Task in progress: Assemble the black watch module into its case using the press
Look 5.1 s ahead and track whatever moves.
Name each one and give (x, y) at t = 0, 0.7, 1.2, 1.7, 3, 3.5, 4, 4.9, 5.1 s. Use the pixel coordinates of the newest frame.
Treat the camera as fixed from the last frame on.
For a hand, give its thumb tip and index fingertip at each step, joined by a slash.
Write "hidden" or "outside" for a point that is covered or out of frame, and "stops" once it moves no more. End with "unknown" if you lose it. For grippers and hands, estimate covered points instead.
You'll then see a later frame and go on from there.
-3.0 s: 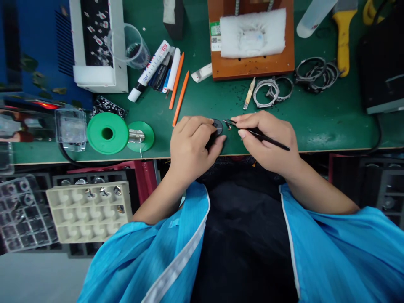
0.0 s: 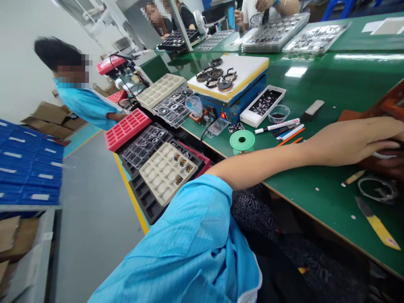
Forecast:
round black watch module: hidden hidden (384, 137) (392, 140) (395, 145) (400, 147) outside (397, 144) (388, 145)
left hand: (307, 181)/(320, 182) (323, 184)/(303, 169) (382, 136)/(387, 137) (400, 138)/(390, 138) outside/(388, 143) outside/(390, 143) outside/(392, 143) outside/(383, 140) (396, 144)/(382, 140)

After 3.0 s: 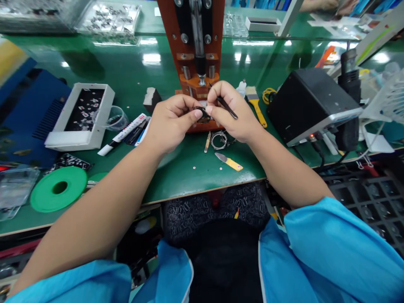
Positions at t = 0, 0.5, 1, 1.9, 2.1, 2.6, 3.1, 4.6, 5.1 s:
left hand: (205, 114)/(201, 111) (208, 113)/(199, 112) (208, 114)/(200, 112) (207, 109)/(197, 111) (203, 111)/(197, 111) (201, 113)/(197, 112) (207, 111)/(201, 113) (194, 109)/(197, 110) (193, 107)/(196, 107)
right hand: (202, 108)/(212, 106) (202, 105)/(211, 104) (202, 101)/(211, 104) (202, 106)/(208, 103) (203, 108)/(208, 105) (207, 110)/(208, 108) (204, 107)/(210, 107) (197, 103)/(205, 112) (199, 98)/(203, 106)

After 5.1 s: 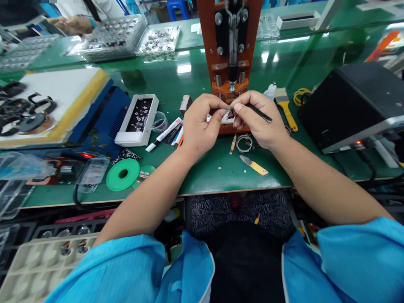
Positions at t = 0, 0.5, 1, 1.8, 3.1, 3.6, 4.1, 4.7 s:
left hand: (224, 110)/(226, 110) (229, 110)/(224, 100) (227, 105)/(219, 110) (230, 110)/(218, 111) (235, 110)/(224, 113) (230, 111)/(226, 111) (228, 114)/(228, 111) (229, 113)/(229, 115)
right hand: (232, 102)/(233, 109) (230, 103)/(235, 102) (226, 105)/(235, 102) (226, 111)/(231, 109) (229, 110)/(233, 108) (228, 109)/(231, 105) (229, 111)/(228, 105) (228, 107)/(229, 109)

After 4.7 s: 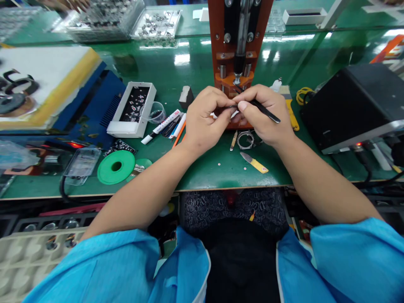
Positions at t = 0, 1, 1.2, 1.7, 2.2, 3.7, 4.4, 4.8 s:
round black watch module: (230, 107) (231, 112) (230, 114) (230, 116) (229, 116) (227, 111) stops
black tweezers: (258, 105) (251, 120) (250, 122) (247, 123) (246, 122) (257, 108) (262, 105) (252, 108)
left hand: (231, 107)/(232, 110) (227, 113)/(228, 118) (225, 116)/(226, 119) (229, 120)/(227, 122) (229, 121)/(226, 119) (227, 111)/(222, 112) (226, 108)/(220, 108) (229, 110)/(226, 109)
right hand: (232, 100)/(231, 103) (234, 113)/(227, 108) (236, 116)/(231, 116) (237, 116)/(235, 118) (238, 114)/(236, 116) (244, 105)/(242, 105) (245, 101)/(245, 104) (238, 105)/(234, 106)

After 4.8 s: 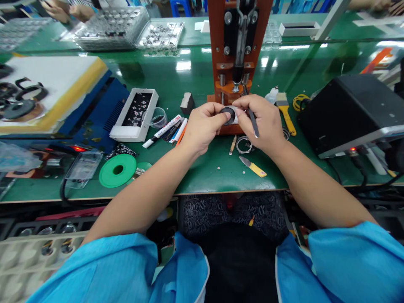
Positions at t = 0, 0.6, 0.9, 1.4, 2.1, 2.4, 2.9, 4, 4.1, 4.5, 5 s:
round black watch module: (228, 115) (226, 115) (225, 117) (225, 120) (222, 119) (217, 116) (224, 113) (226, 120) stops
black tweezers: (251, 114) (248, 117) (241, 122) (238, 128) (241, 126) (245, 121) (247, 117) (238, 129) (237, 129) (236, 133) (236, 135)
left hand: (229, 116)/(226, 116) (227, 119)/(228, 117) (227, 120)/(231, 118) (229, 122)/(229, 124) (225, 120)/(224, 119) (221, 117)/(219, 115) (226, 117)/(223, 112) (230, 122)/(229, 122) (229, 122)/(229, 122) (230, 124)/(227, 127) (228, 124)/(223, 128)
right hand: (238, 112)/(234, 112) (236, 113)/(231, 115) (234, 113)/(230, 115) (234, 118)/(231, 119) (235, 116)/(232, 119) (240, 114)/(237, 117) (228, 112)/(233, 111) (230, 118)/(229, 120) (231, 120)/(229, 119) (233, 121)/(227, 118) (234, 122)/(228, 120)

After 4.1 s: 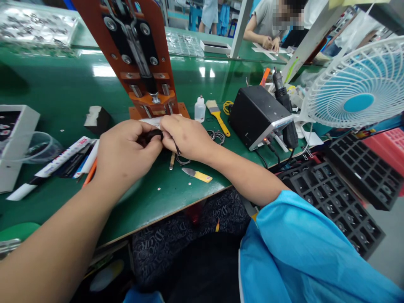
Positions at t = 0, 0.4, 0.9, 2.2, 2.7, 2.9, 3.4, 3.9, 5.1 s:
round black watch module: (155, 135) (155, 137) (154, 137) (146, 199) (144, 203) (147, 205) (148, 203) (149, 204) (153, 203)
black tweezers: (174, 141) (175, 146) (175, 148) (171, 126) (185, 203) (184, 205) (182, 207) (190, 204) (188, 208)
left hand: (157, 137)/(160, 136) (158, 139)/(159, 142) (157, 139)/(153, 144) (147, 198)/(148, 187) (151, 207)/(146, 198) (153, 208)/(150, 205) (153, 207)/(152, 207) (151, 213)/(155, 200) (160, 207)/(154, 207)
right hand: (163, 133)/(161, 132) (166, 134)/(159, 131) (168, 135)/(161, 134) (145, 126)/(148, 121) (169, 206)/(160, 210) (168, 206)/(161, 212) (169, 206)/(160, 215) (172, 207)/(164, 214) (171, 211)/(163, 219)

